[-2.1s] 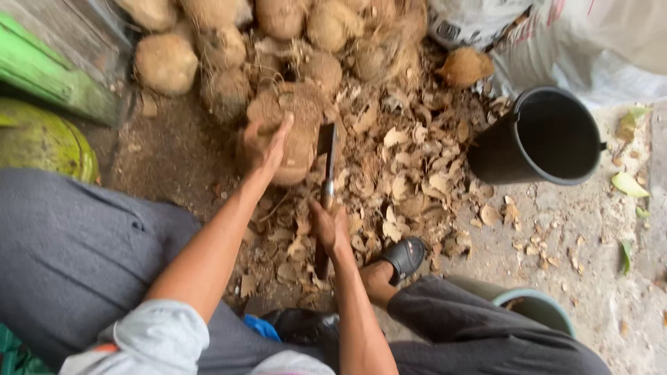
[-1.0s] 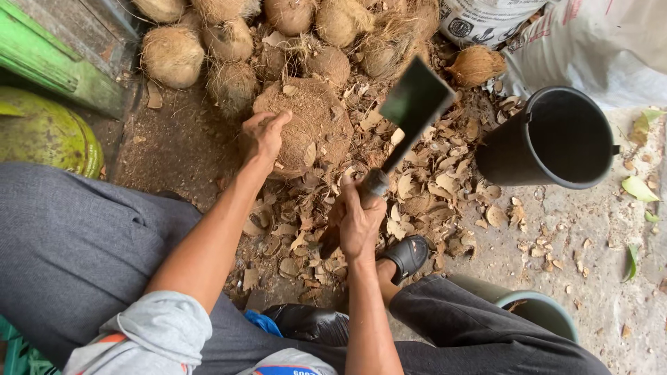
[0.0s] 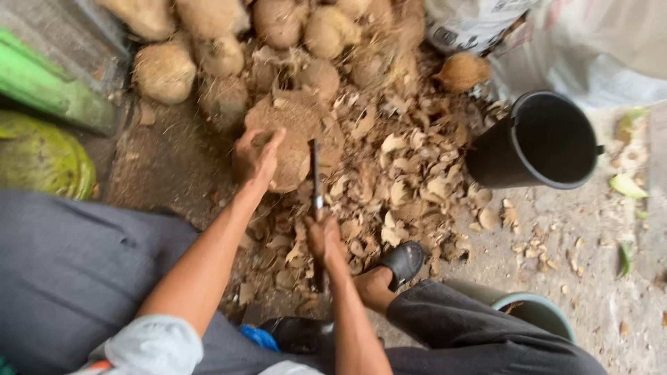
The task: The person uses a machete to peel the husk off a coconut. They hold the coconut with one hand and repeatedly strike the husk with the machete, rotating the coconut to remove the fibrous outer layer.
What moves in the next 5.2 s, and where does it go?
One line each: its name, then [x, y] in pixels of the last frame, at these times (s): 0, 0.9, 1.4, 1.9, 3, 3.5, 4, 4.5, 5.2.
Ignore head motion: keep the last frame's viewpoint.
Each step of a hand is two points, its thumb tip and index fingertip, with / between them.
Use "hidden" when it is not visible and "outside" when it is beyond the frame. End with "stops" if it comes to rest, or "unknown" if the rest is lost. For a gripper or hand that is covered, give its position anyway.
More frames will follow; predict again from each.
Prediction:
machete with wooden handle: [318, 206] [376, 176] [385, 183] [340, 204] [327, 194] [369, 181] [351, 195] [321, 189] [323, 196]
left hand: [283, 128]/[270, 134] [285, 127]/[271, 136] [284, 134]/[268, 136] [284, 134]/[269, 139] [281, 126]/[265, 132] [281, 124]/[254, 122] [276, 126]/[255, 122] [279, 121]/[264, 115] [265, 132]/[259, 139]
right hand: [309, 214]/[312, 218] [342, 206]/[340, 224] [333, 213]/[332, 226] [326, 215]/[326, 229] [311, 212]/[317, 225] [322, 208]/[323, 223] [316, 213]/[318, 226] [313, 211]/[312, 218] [311, 216]/[316, 213]

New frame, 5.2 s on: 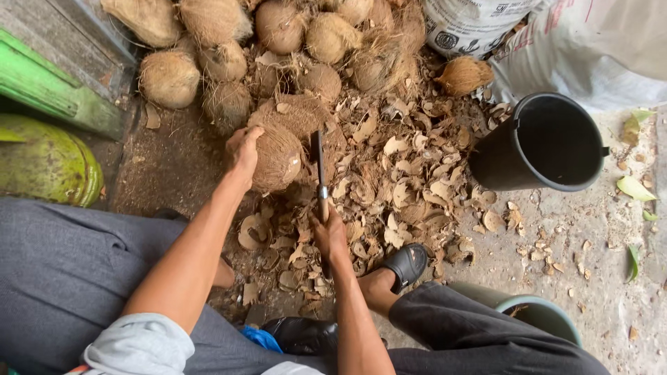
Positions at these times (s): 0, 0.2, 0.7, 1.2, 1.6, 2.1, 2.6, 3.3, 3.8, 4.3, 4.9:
machete with wooden handle: [323, 193] [329, 185] [351, 179] [347, 189] [321, 204] [335, 194] [382, 181] [338, 193] [371, 167] [354, 195] [323, 205]
brown coconut with chipped shell: [271, 158] [271, 160] [275, 158] [270, 162] [275, 171] [278, 166] [281, 160] [281, 163] [286, 145] [287, 158] [279, 166]
left hand: [265, 130]/[259, 137] [268, 129]/[248, 143] [270, 126]/[250, 137] [265, 134]/[250, 147] [265, 136]/[253, 147] [285, 130]/[257, 134] [276, 127]/[254, 132] [285, 126]/[259, 128] [286, 128]/[273, 142] [285, 130]/[274, 141] [261, 134]/[261, 145]
right hand: [312, 213]/[316, 210] [315, 206]/[318, 215] [317, 204]/[319, 214] [316, 203]/[317, 214] [303, 220]/[308, 230] [316, 212]/[318, 216] [331, 205]/[330, 225] [313, 210]/[316, 224] [324, 203]/[329, 216] [316, 212]/[318, 223] [309, 220]/[312, 226]

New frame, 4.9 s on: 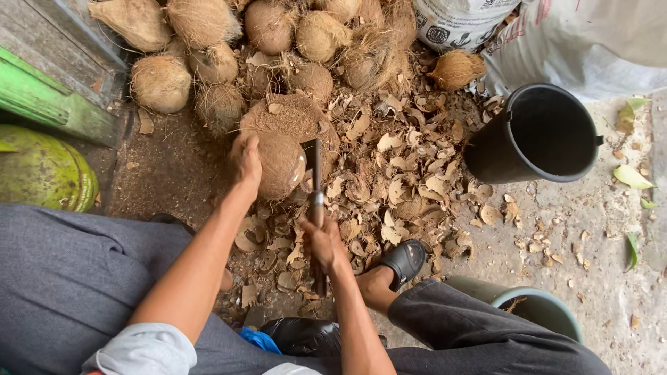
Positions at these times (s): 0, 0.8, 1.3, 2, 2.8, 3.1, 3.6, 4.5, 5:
machete with wooden handle: [318, 203] [315, 192] [317, 194] [318, 190] [327, 195] [316, 199] [329, 201] [317, 195] [328, 194]
brown coconut with chipped shell: [273, 166] [265, 159] [269, 162] [268, 158] [281, 162] [270, 163] [266, 154] [268, 156] [269, 159]
left hand: [254, 135]/[254, 146] [264, 124]/[242, 137] [267, 125]/[249, 138] [267, 124]/[254, 133] [275, 125]/[266, 146] [289, 127]/[257, 121] [280, 130]/[263, 122] [274, 127]/[248, 120] [276, 124]/[260, 125]
right hand: [304, 219]/[308, 224] [305, 209]/[310, 224] [303, 211]/[305, 223] [306, 203]/[310, 217] [318, 216]/[317, 222] [310, 216]/[311, 227] [316, 222]/[322, 231] [304, 213]/[310, 225] [310, 207]/[316, 220]

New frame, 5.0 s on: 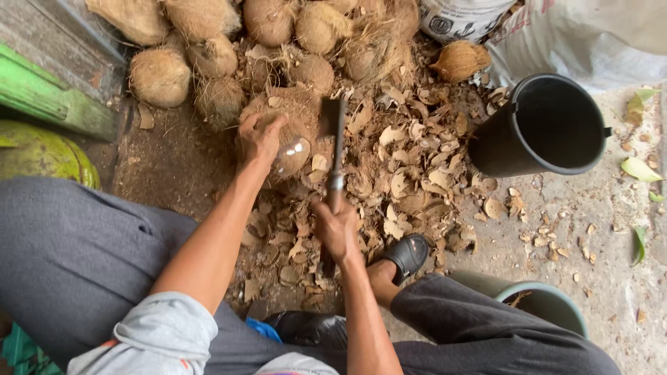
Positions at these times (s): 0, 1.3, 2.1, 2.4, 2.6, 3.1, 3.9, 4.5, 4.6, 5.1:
machete with wooden handle: [337, 181] [324, 167] [346, 171] [341, 168] [319, 178] [321, 181] [330, 188] [320, 182] [328, 171] [318, 185]
brown coconut with chipped shell: [277, 146] [278, 125] [275, 142] stops
left hand: [285, 110]/[269, 112] [275, 111]/[270, 107] [275, 114]/[258, 115] [271, 113]/[259, 117] [274, 112]/[259, 113] [287, 114]/[262, 116] [282, 110]/[258, 106] [278, 114]/[258, 110] [281, 116]/[257, 109] [282, 115]/[253, 105]
right hand: [318, 194]/[324, 207] [306, 199]/[312, 211] [319, 190]/[321, 205] [314, 189]/[318, 204] [313, 190]/[313, 203] [311, 204]/[314, 217] [309, 207]/[316, 218] [306, 201]/[306, 207] [311, 191]/[313, 205] [307, 204]/[312, 208]

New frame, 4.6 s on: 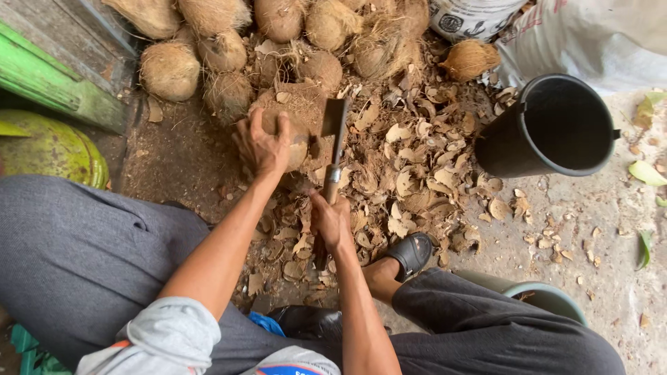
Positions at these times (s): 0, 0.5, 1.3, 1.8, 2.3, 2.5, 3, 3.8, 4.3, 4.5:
machete with wooden handle: [333, 175] [323, 188] [337, 184] [331, 184] [342, 161] [324, 180] [323, 188] [349, 175] [375, 163] [324, 185]
left hand: [288, 120]/[265, 113] [289, 119]/[261, 108] [293, 121]/[275, 123] [295, 120]/[269, 116] [291, 126]/[271, 122] [293, 126]/[268, 121] [291, 126]/[267, 123] [290, 116]/[279, 121] [289, 122]/[279, 124] [289, 117]/[273, 115]
right hand: [317, 194]/[319, 208] [312, 207]/[317, 211] [324, 195]/[327, 209] [314, 199]/[319, 211] [320, 193]/[319, 208] [319, 196]/[317, 201] [317, 199]/[316, 207] [322, 190]/[325, 206] [330, 185]/[333, 204] [310, 198]/[312, 208]

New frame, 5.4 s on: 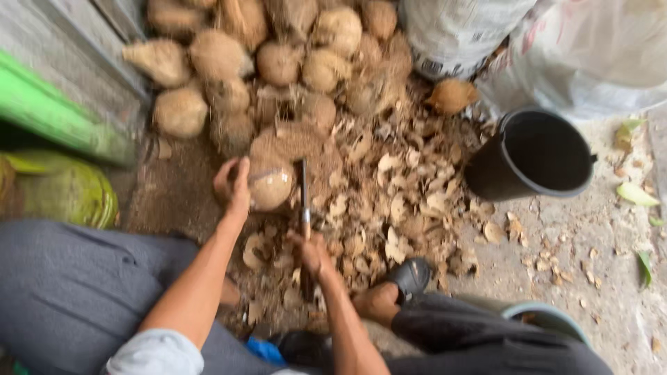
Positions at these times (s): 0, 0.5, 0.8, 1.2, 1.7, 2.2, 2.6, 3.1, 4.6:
machete with wooden handle: [306, 220] [314, 202] [309, 210] [316, 216] [320, 209] [316, 207] [314, 209] [330, 195] [321, 192]
brown coconut with chipped shell: [260, 182] [268, 174] [268, 171] [267, 178] [265, 176] [270, 175] [267, 174] [265, 173] [266, 161]
left hand: [249, 156]/[240, 155] [268, 160]/[247, 158] [271, 156]/[244, 149] [266, 155]/[248, 151] [269, 153]/[240, 155] [257, 148]/[259, 161] [262, 139]/[257, 148] [262, 143]/[256, 146] [261, 148]/[254, 142]
right hand: [291, 235]/[292, 244] [300, 221]/[303, 232] [297, 223]/[304, 237] [301, 228]/[306, 234] [306, 220]/[311, 219] [302, 224]/[307, 233] [303, 219]/[311, 236] stops

